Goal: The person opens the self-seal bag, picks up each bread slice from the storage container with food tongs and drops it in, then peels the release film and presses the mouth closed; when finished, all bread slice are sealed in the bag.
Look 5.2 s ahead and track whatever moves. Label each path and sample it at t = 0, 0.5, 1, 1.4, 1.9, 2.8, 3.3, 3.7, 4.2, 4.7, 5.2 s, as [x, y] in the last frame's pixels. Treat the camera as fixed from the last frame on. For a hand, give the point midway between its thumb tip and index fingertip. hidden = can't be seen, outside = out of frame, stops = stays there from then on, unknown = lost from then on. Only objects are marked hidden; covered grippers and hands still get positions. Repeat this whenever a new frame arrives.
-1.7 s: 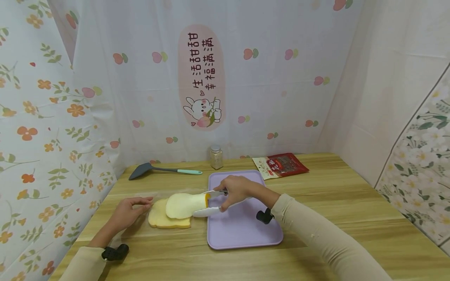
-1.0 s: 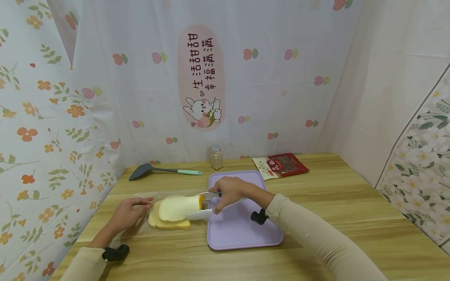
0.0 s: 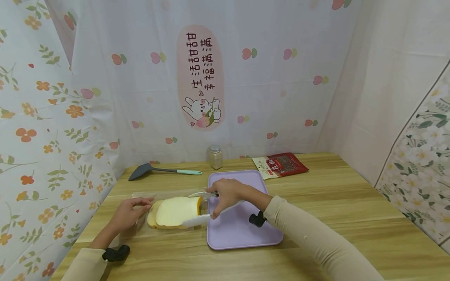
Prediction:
white and steel food tongs: [217, 205] [214, 206] [211, 207] [210, 207] [205, 207] [209, 206] [220, 205] [230, 205] [254, 206] [292, 208] [314, 208]
bread slice: [178, 211] [174, 211] [172, 211] stops
right hand: [210, 205] [208, 206] [204, 207] [202, 207] [198, 208] [204, 206] [214, 205] [222, 204] [244, 206] [282, 204] [302, 204]

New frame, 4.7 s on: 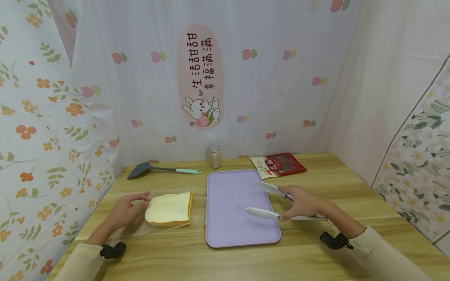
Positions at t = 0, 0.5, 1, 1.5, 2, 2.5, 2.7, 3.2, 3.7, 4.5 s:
white and steel food tongs: [290, 207] [312, 207] [319, 206] stops
left hand: [151, 203] [153, 205] [154, 206] [159, 205] [183, 221] [188, 228] [184, 228] [183, 232] [185, 242] [199, 187]
right hand: [280, 203] [300, 203] [310, 201] [303, 196] [235, 187] [208, 187] [205, 186] [203, 192] [201, 191] [205, 190]

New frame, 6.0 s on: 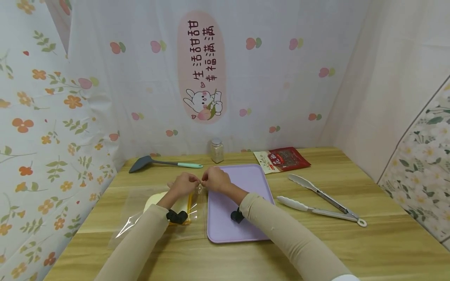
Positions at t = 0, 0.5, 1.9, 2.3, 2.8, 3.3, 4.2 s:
right hand: [203, 184] [201, 185] [202, 184] [204, 184] [204, 186] [205, 186] [210, 197]

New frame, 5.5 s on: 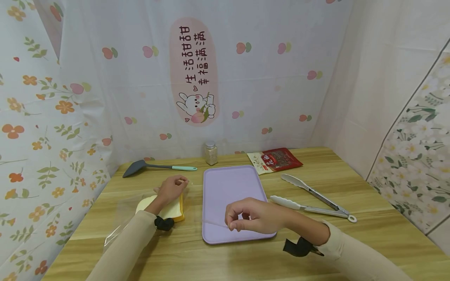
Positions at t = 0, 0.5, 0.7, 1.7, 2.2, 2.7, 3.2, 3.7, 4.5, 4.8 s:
bread slice: [162, 207] [161, 207] [161, 207] [160, 207] [162, 207] [161, 207] [161, 208] [160, 207] [173, 210] [183, 197]
clear self-seal bag: [155, 213] [155, 214] [155, 213] [153, 214] [155, 213] [154, 213] [155, 213] [154, 214] [170, 218] [183, 205]
thin clear release film strip: [214, 226] [258, 240] [272, 241] [276, 256] stops
left hand: [189, 182] [189, 182] [189, 182] [186, 180] [180, 183] [178, 185] [180, 188] [182, 185] [171, 175] [164, 164]
right hand: [234, 229] [268, 234] [286, 217] [293, 206] [262, 205] [202, 223] [188, 228] [186, 233] [207, 209] [219, 191]

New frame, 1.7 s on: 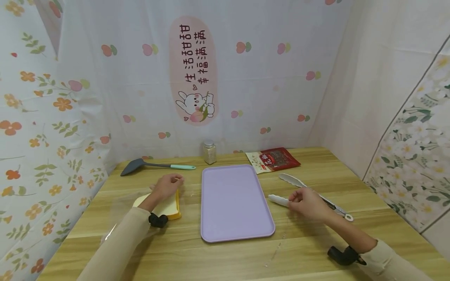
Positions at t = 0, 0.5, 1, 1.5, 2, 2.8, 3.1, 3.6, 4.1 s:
bread slice: [159, 206] [160, 206] [160, 206] [160, 207] [159, 206] [172, 208] [183, 196] [212, 186] [221, 187]
clear self-seal bag: [152, 212] [153, 212] [153, 212] [153, 212] [153, 212] [170, 216] [183, 204] [211, 191] [220, 190]
left hand: [185, 179] [179, 181] [177, 184] [179, 187] [180, 184] [169, 174] [163, 163] [175, 151] [183, 157]
right hand: [291, 205] [260, 204] [201, 221] [187, 227] [185, 231] [206, 207] [218, 189] [249, 150] [260, 145]

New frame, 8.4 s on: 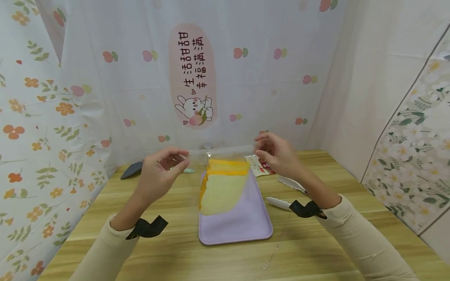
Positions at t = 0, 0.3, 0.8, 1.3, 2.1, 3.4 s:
bread slice: [223, 192] [200, 200] [201, 210] [203, 206] [200, 209] [207, 206]
bread slice: [228, 168] [215, 178] [217, 188] [219, 186] [214, 185] [213, 181]
clear self-seal bag: [221, 190] [200, 196] [202, 205] [203, 203] [200, 204] [209, 199]
left hand: [191, 160] [200, 155] [202, 160] [202, 154] [186, 156] [177, 169]
right hand: [256, 148] [243, 153] [207, 171] [211, 171] [236, 181] [246, 168]

